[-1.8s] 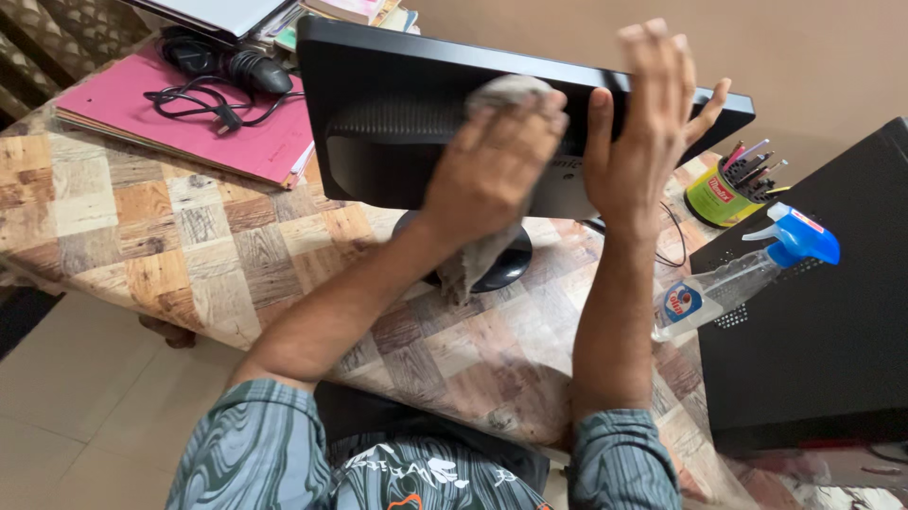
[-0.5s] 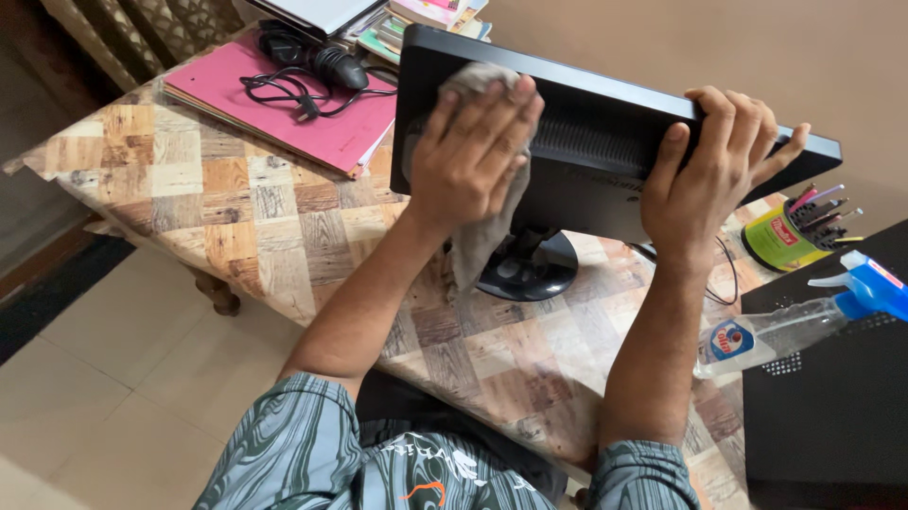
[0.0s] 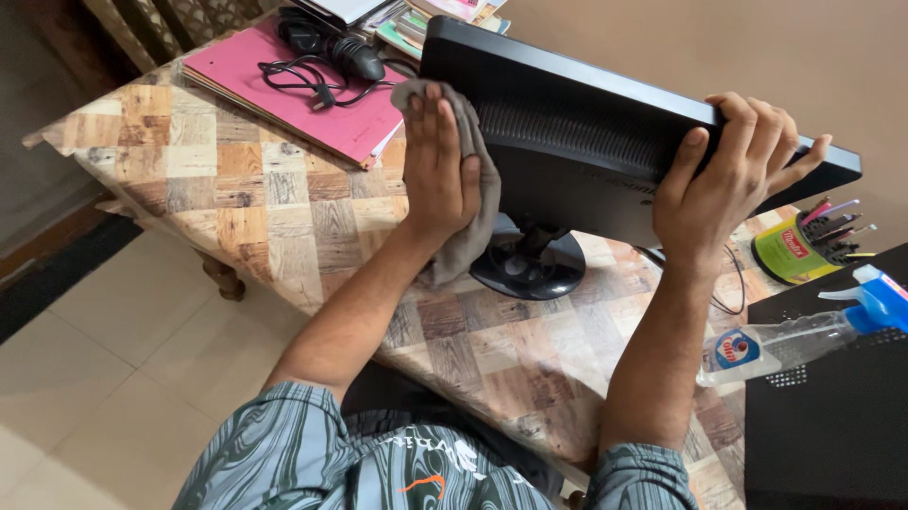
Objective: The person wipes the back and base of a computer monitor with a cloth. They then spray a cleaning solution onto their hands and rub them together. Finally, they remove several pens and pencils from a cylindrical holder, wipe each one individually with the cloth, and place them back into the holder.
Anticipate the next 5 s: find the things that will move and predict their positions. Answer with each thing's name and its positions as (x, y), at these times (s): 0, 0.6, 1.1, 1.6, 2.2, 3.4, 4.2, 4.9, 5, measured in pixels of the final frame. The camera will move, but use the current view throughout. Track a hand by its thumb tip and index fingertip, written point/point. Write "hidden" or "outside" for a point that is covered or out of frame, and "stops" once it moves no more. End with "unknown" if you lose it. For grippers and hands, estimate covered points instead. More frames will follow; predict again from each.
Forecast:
black computer monitor: (624, 149) (620, 147) (620, 148) (614, 140) (611, 142) (614, 147) (592, 138) (598, 131) (598, 131)
grey cleaning cloth: (461, 181) (453, 194) (457, 187) (521, 154) (471, 167) (480, 221) (559, 173) (555, 190) (539, 199)
left hand: (469, 152)/(442, 98) (447, 163)/(421, 123) (471, 167)/(438, 116) (577, 128)/(599, 75) (468, 123)/(464, 71) (499, 192)/(440, 161) (616, 141)/(631, 94) (642, 137)/(665, 96) (592, 132)/(639, 91)
right hand: (707, 131)/(709, 108) (702, 133)/(705, 107) (700, 130)/(703, 106) (700, 121)/(709, 98) (698, 124)/(707, 101) (687, 118)/(702, 98) (668, 114)/(689, 88) (529, 201)/(590, 165) (530, 169)/(556, 157)

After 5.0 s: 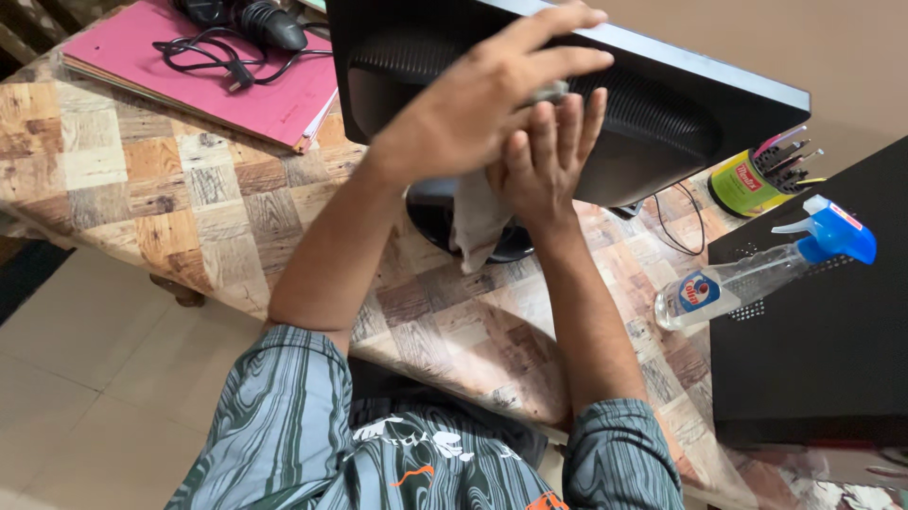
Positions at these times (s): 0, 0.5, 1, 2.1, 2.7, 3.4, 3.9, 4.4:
black computer monitor: (556, 99) (560, 98) (553, 89) hidden (541, 92) stops
grey cleaning cloth: (499, 177) (445, 175) (554, 165) (538, 191) (561, 193) (604, 193) (612, 198) (595, 202)
left hand: (551, 99)/(601, 49) (522, 18)/(497, 4) (532, 22)/(505, 8) unknown
right hand: (486, 141)/(513, 130) (439, 168)/(429, 138) (562, 147)/(580, 124) (569, 162)/(568, 148) (559, 179)/(591, 156) (617, 180)/(678, 166) (628, 184)/(684, 166) (600, 182)/(657, 165)

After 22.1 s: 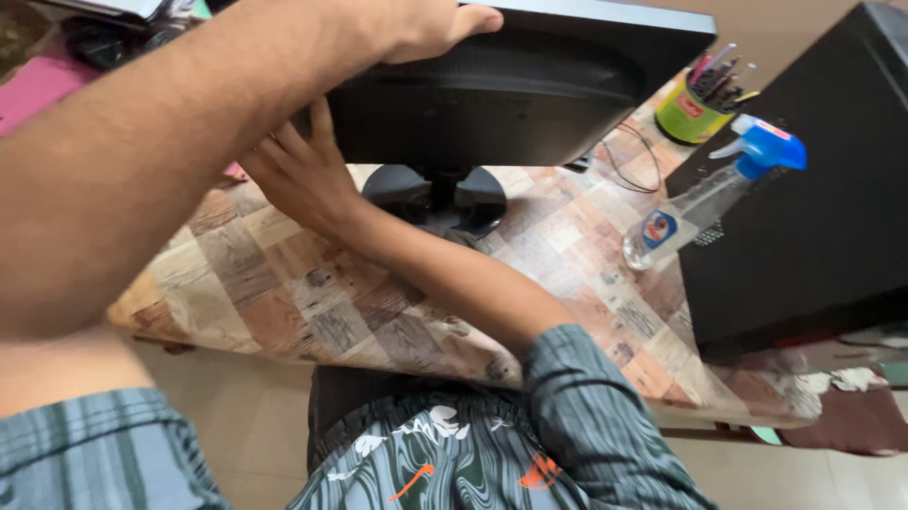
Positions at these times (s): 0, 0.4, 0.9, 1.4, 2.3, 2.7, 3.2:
black computer monitor: (461, 85) (452, 100) (485, 142) (524, 219) (575, 249) (556, 241) (595, 110)
right hand: (262, 159)/(233, 133) (251, 156)/(243, 128) (295, 274)/(311, 266) (443, 397)/(438, 389) (482, 424)/(488, 413) (518, 407)/(563, 384) (638, 222)/(729, 191)

